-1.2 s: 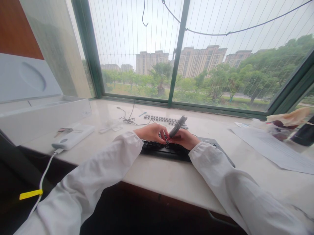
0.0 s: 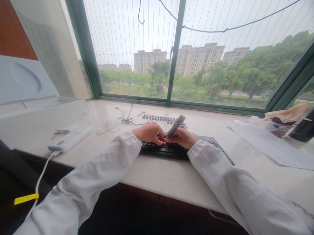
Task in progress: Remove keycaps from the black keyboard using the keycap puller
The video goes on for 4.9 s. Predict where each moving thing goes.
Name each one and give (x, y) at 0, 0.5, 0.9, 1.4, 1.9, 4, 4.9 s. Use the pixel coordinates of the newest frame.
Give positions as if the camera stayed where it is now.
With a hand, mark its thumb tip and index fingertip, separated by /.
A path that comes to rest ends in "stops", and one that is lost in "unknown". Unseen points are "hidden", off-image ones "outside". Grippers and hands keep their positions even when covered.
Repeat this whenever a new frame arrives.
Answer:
gray keycap puller with brush: (175, 127) (175, 128) (169, 126) (165, 126) (164, 126) (165, 128) (171, 124)
left hand: (162, 143)/(161, 142) (162, 143)/(162, 142) (162, 143)/(162, 142) (164, 143)/(159, 140) (163, 143)/(157, 140) (161, 144)/(161, 140) (163, 134)/(165, 131)
right hand: (166, 142)/(168, 140) (167, 142)/(167, 139) (165, 142)/(164, 138) (164, 142)/(163, 139) (162, 137)/(165, 139) (159, 129)/(161, 130) (165, 130)/(166, 134)

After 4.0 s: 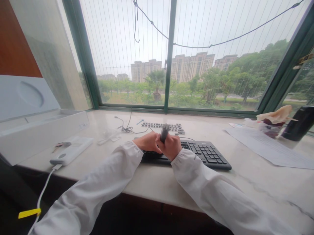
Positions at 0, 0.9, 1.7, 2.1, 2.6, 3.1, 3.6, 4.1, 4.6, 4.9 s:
gray keycap puller with brush: (164, 135) (169, 131) (189, 120) (189, 120) (186, 120) (185, 120) (185, 120) (185, 121) (174, 127) (169, 131)
small black keycap: hidden (164, 140) (154, 128) hidden hidden hidden hidden hidden hidden hidden
left hand: (160, 151)/(161, 147) (162, 141)/(163, 138) (155, 129)/(153, 128) (163, 127)/(162, 127) (165, 128)/(164, 128) (165, 128)/(164, 128) (165, 128)/(164, 127) (164, 125)/(162, 125) (159, 149)/(158, 146) (160, 150)/(160, 148)
right hand: (158, 137)/(160, 137) (163, 137)/(165, 141) (184, 119)/(180, 126) (185, 120)/(181, 127) (183, 120)/(180, 127) (182, 121)/(179, 128) (182, 121)/(178, 128) (182, 120)/(178, 129) (167, 132)/(169, 143) (162, 137)/(166, 147)

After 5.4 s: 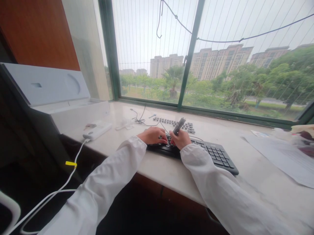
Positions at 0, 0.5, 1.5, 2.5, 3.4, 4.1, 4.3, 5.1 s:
right hand: (170, 132)/(173, 140) (167, 132)/(169, 136) (167, 132)/(169, 134) (167, 132)/(169, 134) (167, 132)/(168, 134) (168, 133)/(168, 139) stops

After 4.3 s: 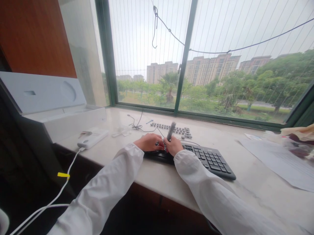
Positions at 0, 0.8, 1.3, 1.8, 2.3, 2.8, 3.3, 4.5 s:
right hand: (165, 138)/(165, 143) (165, 138)/(165, 143) (165, 138)/(166, 143) (166, 140)/(169, 147) (164, 138)/(168, 146) (164, 141)/(170, 145) (164, 140)/(172, 147) (164, 139)/(168, 144)

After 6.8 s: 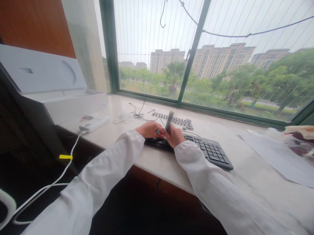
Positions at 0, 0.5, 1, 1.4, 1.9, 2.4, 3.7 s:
gray keycap puller with brush: (169, 123) (172, 124) (167, 126) (165, 127) (170, 123) (180, 118) (166, 124)
right hand: (163, 129)/(165, 130) (165, 127)/(166, 129) (163, 129)/(165, 130) (161, 132)/(163, 130) (165, 127)/(166, 128) (173, 121)/(172, 125) (162, 129)/(164, 128)

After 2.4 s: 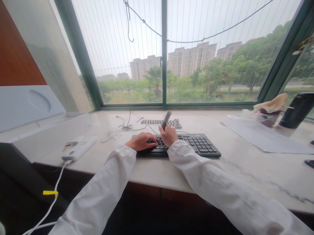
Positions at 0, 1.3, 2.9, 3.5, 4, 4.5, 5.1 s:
gray keycap puller with brush: (166, 121) (155, 130) (151, 135) (161, 124) (155, 128) (171, 120) (177, 116)
small black keycap: hidden hidden hidden hidden (151, 134) (154, 126) hidden
left hand: (156, 146)/(156, 144) (156, 145)/(156, 144) (151, 144)/(149, 143) (153, 143)/(154, 142) (151, 133)/(150, 137) (153, 131)/(154, 128) (159, 123)/(159, 122)
right hand: (160, 126)/(160, 130) (151, 136)/(154, 135) (149, 141)/(151, 140) (156, 130)/(158, 130) (153, 134)/(154, 137) (170, 126)/(172, 128) (177, 122)/(177, 125)

